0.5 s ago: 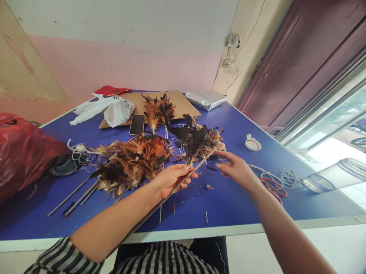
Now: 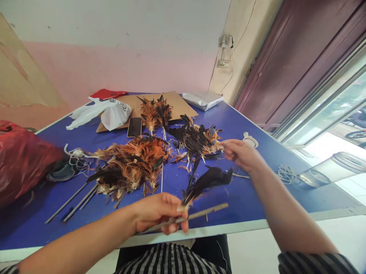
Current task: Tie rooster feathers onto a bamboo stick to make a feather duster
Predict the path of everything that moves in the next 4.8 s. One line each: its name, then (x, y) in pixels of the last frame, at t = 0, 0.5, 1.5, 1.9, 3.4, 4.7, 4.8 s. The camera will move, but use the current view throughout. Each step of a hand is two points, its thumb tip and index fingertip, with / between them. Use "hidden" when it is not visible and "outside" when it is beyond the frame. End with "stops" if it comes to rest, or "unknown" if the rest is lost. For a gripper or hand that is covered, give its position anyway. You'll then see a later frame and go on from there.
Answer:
bamboo stick with black feathers: (172, 221) (138, 202) (160, 188) (177, 167) (154, 131) (156, 195) (157, 193)
left hand: (184, 206)/(182, 215) (160, 174)/(160, 174) (176, 150)/(177, 153) (162, 152)/(164, 154) (108, 103)/(111, 100) (179, 158)/(180, 162) (179, 158)/(180, 162)
right hand: (226, 144)/(223, 144) (284, 163)/(285, 154) (177, 153)/(175, 152) (202, 146)/(202, 145) (187, 154)/(187, 153) (181, 157)/(181, 160) (181, 157)/(181, 160)

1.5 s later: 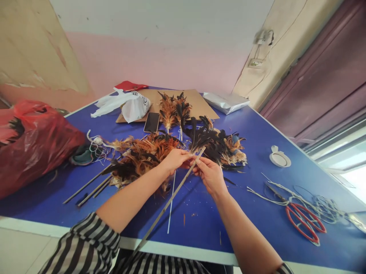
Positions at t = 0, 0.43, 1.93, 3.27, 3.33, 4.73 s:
bamboo stick with black feathers: (173, 196) (191, 173) (175, 132) (168, 202) stops
left hand: (195, 156)/(196, 159) (179, 155)/(181, 158) (134, 96)/(137, 94) (197, 165)/(198, 170) (197, 166)/(198, 170) (194, 170)/(192, 180)
right hand: (197, 160)/(193, 158) (223, 155)/(224, 154) (208, 164)/(208, 162) (200, 165)/(199, 168) (200, 165)/(199, 168) (196, 167)/(197, 172)

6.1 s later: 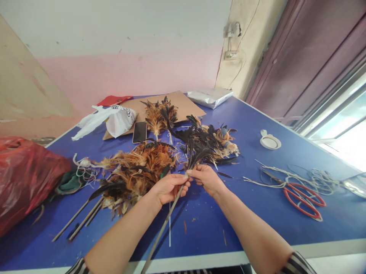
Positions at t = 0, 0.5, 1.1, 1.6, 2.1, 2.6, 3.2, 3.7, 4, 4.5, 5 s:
bamboo stick with black feathers: (173, 206) (171, 206) (162, 200) (163, 207) (165, 208) stops
left hand: (190, 178)/(191, 180) (189, 174)/(188, 181) (178, 166)/(178, 170) (184, 170)/(184, 175) (185, 171)/(184, 178) (188, 172)/(187, 179) (188, 171)/(186, 182) (187, 172)/(185, 182) (186, 170)/(183, 182) (187, 172)/(184, 180) (189, 173)/(185, 182)
right hand: (187, 171)/(194, 176) (185, 170)/(189, 176) (219, 166)/(218, 168) (184, 168)/(184, 171) (183, 169)/(186, 172) (186, 167)/(189, 174) (184, 168)/(188, 174) stops

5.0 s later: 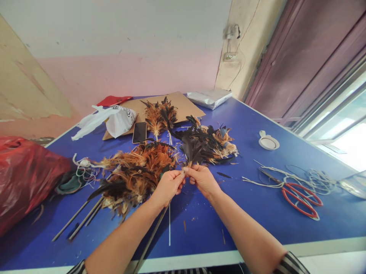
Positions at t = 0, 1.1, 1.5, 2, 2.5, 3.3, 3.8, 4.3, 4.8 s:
bamboo stick with black feathers: (166, 208) (172, 206) (171, 207) (165, 210) (151, 192) (152, 190) (156, 193) (157, 198) (166, 206)
bunch of black feathers: hidden hidden hidden hidden (193, 128) (187, 123) (208, 126) (213, 132) (202, 147)
left hand: (188, 173)/(185, 182) (188, 180)/(188, 183) (190, 178)/(190, 185) (189, 176)/(186, 185) (167, 157)/(166, 164) (164, 155)/(165, 163) (168, 158)/(168, 165) (171, 158)/(171, 164) (186, 165)/(186, 172)
right hand: (184, 169)/(186, 174) (189, 173)/(189, 174) (188, 174)/(186, 172) (184, 173)/(183, 173) (187, 150)/(186, 149) (189, 134)/(191, 136) (201, 138)/(206, 137) (203, 141)/(210, 142) (189, 158)/(193, 160)

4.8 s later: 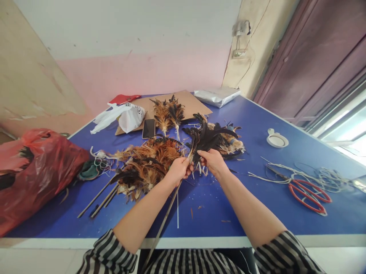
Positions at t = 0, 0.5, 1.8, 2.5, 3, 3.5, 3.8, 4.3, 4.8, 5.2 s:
left hand: (193, 157)/(193, 164) (194, 158)/(192, 166) (187, 156)/(186, 162) (193, 159)/(193, 165) (193, 159)/(191, 165) (196, 162)/(193, 169) (196, 163)/(197, 169) (198, 164)/(196, 172) (196, 164)/(201, 172) (196, 165)/(197, 173)
right hand: (197, 151)/(200, 154) (198, 150)/(201, 152) (192, 155)/(193, 159) (192, 156)/(195, 159) (192, 157)/(194, 160) (192, 160)/(194, 161) (194, 160)/(195, 160) (196, 162)/(194, 161) stops

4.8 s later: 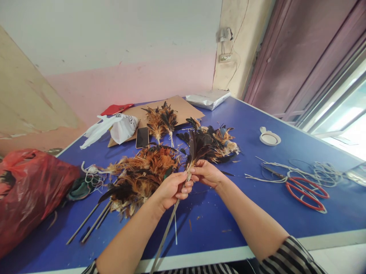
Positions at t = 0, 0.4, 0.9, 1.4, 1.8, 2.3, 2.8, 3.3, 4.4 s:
bamboo stick with black feathers: (176, 207) (177, 208) (175, 209) (175, 207) (168, 205) (169, 207) (167, 211) (166, 210) (167, 214)
single black feather: hidden hidden hidden hidden hidden hidden (202, 151) (203, 155) (193, 147)
left hand: (189, 173)/(195, 180) (190, 174)/(191, 182) (190, 172)/(188, 181) (189, 172)/(188, 180) (180, 167)/(180, 173) (183, 168)/(183, 176) (181, 168)/(182, 176) (180, 167)/(181, 175) (183, 168)/(182, 178)
right hand: (190, 171)/(190, 171) (190, 171)/(189, 170) (185, 170)/(185, 173) (186, 169)/(186, 170) (209, 151)/(206, 151) (191, 171)/(196, 173) (196, 164)/(200, 169) (201, 173)/(201, 175) (183, 164)/(188, 167)

